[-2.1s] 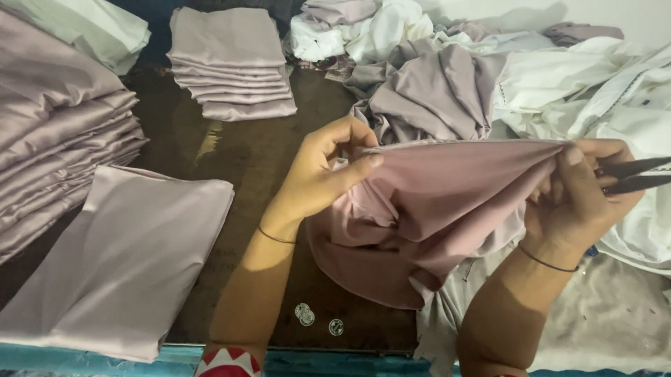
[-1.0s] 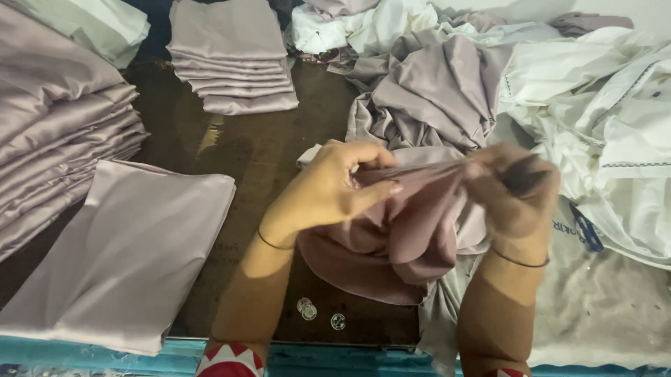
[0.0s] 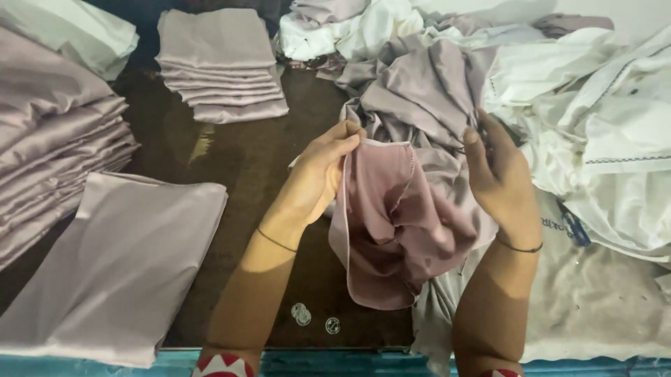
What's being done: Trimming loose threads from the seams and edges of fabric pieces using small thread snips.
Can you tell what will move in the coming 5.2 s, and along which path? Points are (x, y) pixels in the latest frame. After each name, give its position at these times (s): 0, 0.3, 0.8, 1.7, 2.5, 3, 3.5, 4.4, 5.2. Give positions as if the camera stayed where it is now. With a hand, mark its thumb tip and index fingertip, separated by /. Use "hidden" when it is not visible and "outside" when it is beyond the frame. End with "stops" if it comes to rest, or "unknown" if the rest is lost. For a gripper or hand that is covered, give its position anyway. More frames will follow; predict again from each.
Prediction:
dusty pink satin fabric piece: (404, 222) (399, 226) (394, 223) (391, 230) (393, 230) (394, 227) (400, 231) (430, 215) (429, 211)
metal thread snips: (485, 141) (458, 178) (458, 186) (448, 194) (447, 193) (460, 184) (460, 170) (566, 152) (574, 140)
left hand: (354, 137)/(359, 138) (357, 146)/(362, 149) (358, 148)/(354, 157) (359, 149)/(356, 159) (360, 150)/(358, 158) (362, 145)/(362, 153) (384, 147)/(389, 145) (373, 185)/(382, 186) (370, 168)/(374, 168)
right hand: (476, 130)/(477, 117) (438, 169)/(435, 157) (436, 181)/(436, 177) (428, 199)/(430, 182) (427, 199)/(429, 183) (428, 196)/(423, 158) (418, 176)/(419, 153) (523, 152)/(526, 150) (524, 137)/(536, 141)

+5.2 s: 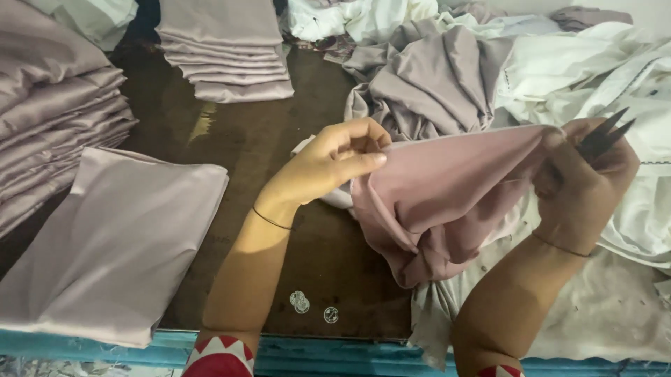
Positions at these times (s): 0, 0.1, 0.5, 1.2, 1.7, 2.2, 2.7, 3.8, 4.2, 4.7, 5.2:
dusty pink satin fabric piece: (440, 204) (435, 208) (415, 227) (465, 210) (471, 209) (449, 178) (421, 203) (393, 215) (392, 222) stops
metal thread snips: (600, 138) (567, 147) (462, 174) (658, 175) (661, 172) outside (623, 178) (537, 141) (474, 178) (464, 180) (463, 177)
left hand: (383, 156)/(387, 156) (387, 162)/(389, 162) (412, 182)/(417, 175) (413, 207)/(412, 208) (416, 222)/(405, 220) (360, 127)/(357, 137) (334, 105)/(327, 116) (379, 125)/(357, 162) (389, 141)/(383, 178) (398, 149)/(363, 189) (402, 156)/(387, 190)
right hand: (547, 132)/(558, 137) (514, 147)/(531, 124) (411, 186)/(417, 174) (633, 133)/(625, 152) (644, 132)/(637, 150) (640, 136)/(641, 160) (566, 142)/(564, 160) (523, 138)/(543, 91) (449, 179)/(473, 149) (441, 181)/(462, 160) (450, 179)/(464, 164)

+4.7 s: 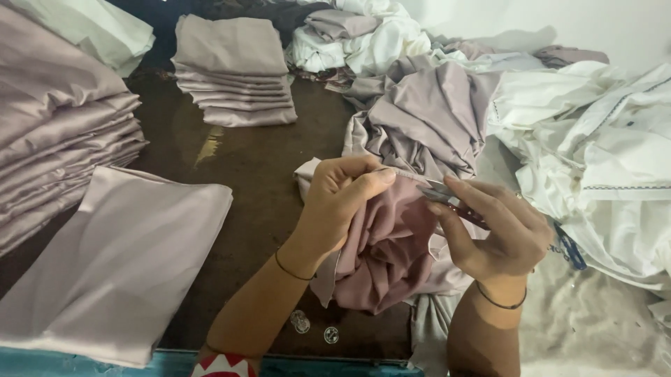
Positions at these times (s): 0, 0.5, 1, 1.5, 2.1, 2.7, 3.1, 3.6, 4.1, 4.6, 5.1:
dusty pink satin fabric piece: (386, 243) (388, 245) (389, 247) (391, 247) (389, 247) (394, 243) (392, 242) (396, 239) (401, 235) (401, 236) (400, 241)
metal thread snips: (455, 203) (454, 200) (453, 200) (446, 199) (444, 198) (481, 194) (453, 202) (504, 213) (486, 185) (479, 204) (475, 202)
left hand: (394, 173)/(362, 210) (398, 180)/(384, 211) (401, 181)/(382, 214) (405, 185)/(373, 218) (405, 181)/(387, 218) (397, 173)/(386, 207) (384, 159)/(381, 190) (367, 155)/(367, 161) (372, 150)/(372, 170) (378, 156)/(379, 164) (380, 165)/(389, 154)
right hand: (434, 204)/(453, 184) (442, 202)/(455, 188) (442, 201)/(456, 187) (443, 200)/(448, 188) (441, 202)/(451, 187) (465, 189)/(485, 175) (442, 203)/(457, 186) (452, 214)/(476, 167) (466, 179)/(457, 172) (460, 206)/(482, 185) (466, 205)/(481, 193)

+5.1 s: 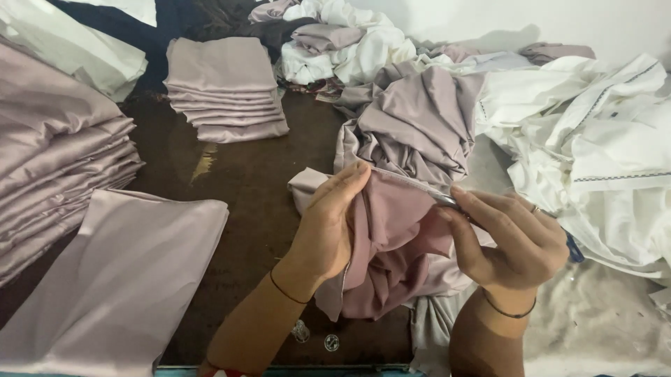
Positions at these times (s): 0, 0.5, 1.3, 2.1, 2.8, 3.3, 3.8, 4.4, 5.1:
dusty pink satin fabric piece: (388, 246) (390, 250) (389, 251) (387, 257) (392, 266) (392, 265) (397, 267) (385, 260) (382, 268)
metal thread snips: (453, 204) (452, 211) (448, 207) (440, 216) (467, 221) (460, 218) (488, 216) (463, 214) (445, 226)
left hand: (363, 173)/(371, 163) (373, 182)/(374, 210) (373, 187)/(380, 212) (392, 191)/(408, 204) (395, 198)/(405, 205) (387, 195)/(397, 201) (414, 227)/(421, 212) (404, 207)/(408, 205) (400, 210)/(408, 205)
right hand: (445, 207)/(458, 195) (440, 213)/(458, 196) (444, 208)/(455, 199) (428, 218)/(449, 198) (431, 204)/(433, 212) (419, 218)/(413, 210) (436, 219)/(439, 221) (444, 213)/(437, 170) (417, 235)/(437, 214)

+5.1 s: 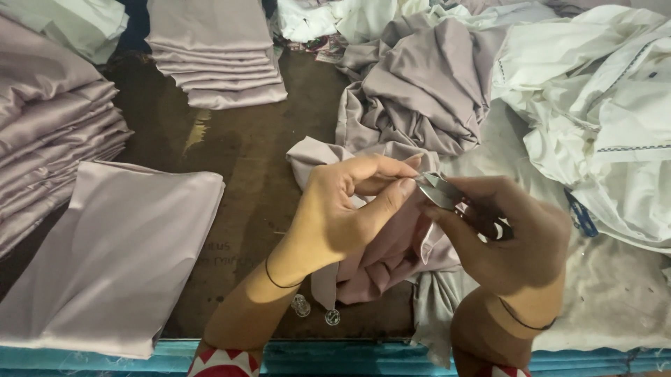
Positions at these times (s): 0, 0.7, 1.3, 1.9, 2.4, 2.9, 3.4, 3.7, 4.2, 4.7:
dusty pink satin fabric piece: (388, 249) (390, 251) (392, 250) (398, 242) (435, 201) (432, 199) (402, 204) (397, 212) (402, 212) (402, 210)
metal thread snips: (459, 203) (460, 207) (458, 207) (491, 196) (661, 173) (657, 156) (511, 138) (466, 182) (459, 174) (456, 174)
left hand: (410, 186)/(419, 179) (410, 192)/(420, 182) (411, 193)/(420, 184) (418, 186)/(424, 178) (364, 157)/(380, 150) (351, 140)/(349, 148) (368, 132)/(342, 148) (383, 148)/(365, 157) (391, 158)/(362, 173) (387, 155)/(357, 172)
right hand: (428, 212)/(451, 189) (430, 218)/(451, 197) (429, 219)/(452, 196) (446, 186)/(442, 188) (637, 132)/(634, 163) (608, 122)/(608, 146) (485, 132)/(509, 143) (440, 181)/(457, 154) (439, 174)/(452, 158) (436, 175)/(450, 155)

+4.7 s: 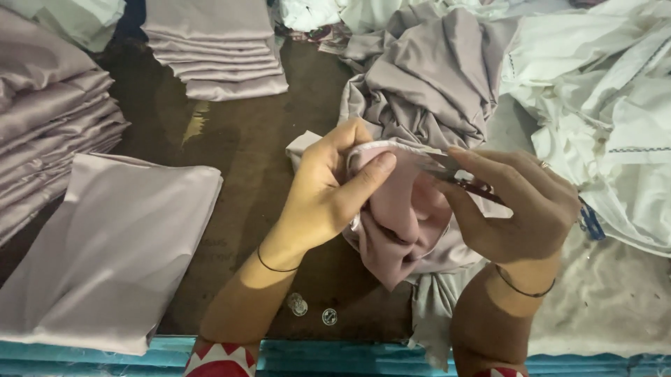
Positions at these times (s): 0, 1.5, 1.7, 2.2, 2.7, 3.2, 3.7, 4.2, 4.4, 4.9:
dusty pink satin fabric piece: (404, 215) (397, 221) (398, 220) (398, 220) (400, 219) (401, 219) (416, 215) (422, 195) (421, 197) (394, 204)
metal thread snips: (461, 177) (468, 180) (461, 177) (462, 180) (469, 181) (464, 173) (579, 173) (668, 166) (663, 163) (514, 138)
left hand: (389, 156)/(356, 173) (392, 166)/(358, 181) (393, 167)/(357, 182) (390, 165)/(361, 178) (386, 162)/(356, 176) (385, 161)/(353, 173) (375, 172)/(371, 165) (346, 150)/(348, 137) (348, 142)/(321, 143) (366, 120)/(317, 142)
right hand: (440, 176)/(456, 156) (449, 176)/(467, 157) (449, 175)/(465, 164) (449, 181)/(463, 163) (454, 182)/(473, 166) (459, 175)/(477, 164) (527, 154)/(527, 154) (623, 125)/(623, 145) (607, 127)/(607, 149) (493, 127)/(499, 104)

